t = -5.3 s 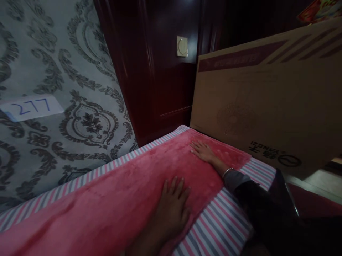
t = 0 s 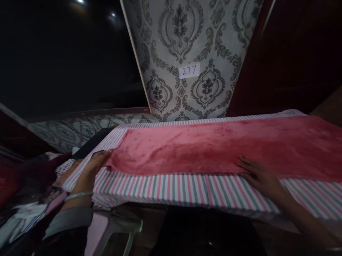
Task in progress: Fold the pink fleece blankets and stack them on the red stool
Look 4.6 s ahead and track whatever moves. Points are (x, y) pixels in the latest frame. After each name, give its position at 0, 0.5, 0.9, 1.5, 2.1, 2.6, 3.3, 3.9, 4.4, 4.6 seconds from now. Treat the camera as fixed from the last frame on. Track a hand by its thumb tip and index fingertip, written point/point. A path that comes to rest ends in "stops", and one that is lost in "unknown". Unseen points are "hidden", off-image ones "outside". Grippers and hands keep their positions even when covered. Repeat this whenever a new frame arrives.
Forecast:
pink fleece blanket: (224, 147) (226, 145) (225, 143) (223, 146) (213, 148) (214, 146) (212, 144) (206, 134) (196, 132) (194, 134)
right hand: (240, 172)/(235, 163) (241, 161)/(235, 160) (251, 150)/(246, 147) (243, 167)/(236, 161) (241, 173)/(236, 166) (240, 173)/(233, 163) (200, 135)/(197, 135) (167, 126)/(167, 128) (145, 131)/(145, 130) (144, 129)/(144, 130)

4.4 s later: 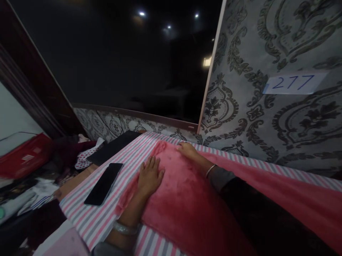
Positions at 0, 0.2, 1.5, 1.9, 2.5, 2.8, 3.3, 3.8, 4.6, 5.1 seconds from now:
pink fleece blanket: (283, 193) (279, 194) (297, 216) (302, 235) (337, 250) (329, 238) (331, 239) (325, 240) (301, 226) (319, 231)
left hand: (162, 170)/(159, 159) (162, 170)/(158, 159) (141, 164)/(137, 170) (142, 162)/(136, 168) (184, 175)/(180, 168) outside outside (333, 254)/(329, 223) (249, 156)/(238, 159) (305, 164)/(288, 168)
right hand: (178, 149)/(177, 147) (177, 146)/(176, 146) (160, 145)/(163, 142) (227, 165)/(222, 158) unknown

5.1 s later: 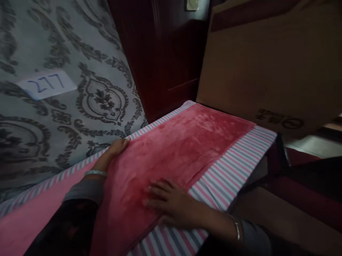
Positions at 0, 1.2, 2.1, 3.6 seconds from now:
pink fleece blanket: (131, 183) (123, 184) (132, 181) (136, 154)
left hand: (129, 139)/(127, 147) (186, 170)/(188, 173) (161, 143)/(162, 140) (176, 129)/(175, 123)
right hand: (157, 226)/(145, 202) (207, 158)/(201, 160) (197, 172)/(190, 168) (200, 159)/(194, 153)

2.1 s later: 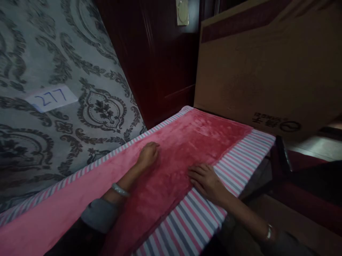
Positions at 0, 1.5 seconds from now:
pink fleece blanket: (128, 188) (133, 161)
left hand: (158, 149)/(160, 147) (174, 135)/(173, 129)
right hand: (192, 179)/(185, 175) (196, 165)/(191, 159)

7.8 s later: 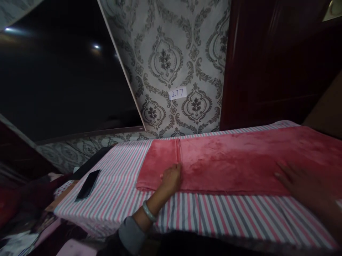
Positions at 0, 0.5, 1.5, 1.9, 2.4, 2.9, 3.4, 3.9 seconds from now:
pink fleece blanket: (214, 162) (218, 162) (214, 157) (219, 158) (222, 158) (226, 159) (220, 157) (222, 157)
left hand: (177, 174)/(180, 166) (173, 183)/(168, 169) (177, 180)/(182, 171) (189, 186)/(195, 179) (191, 185)/(198, 178) (192, 185)/(200, 177) (190, 186)/(198, 178) (194, 188)/(201, 179)

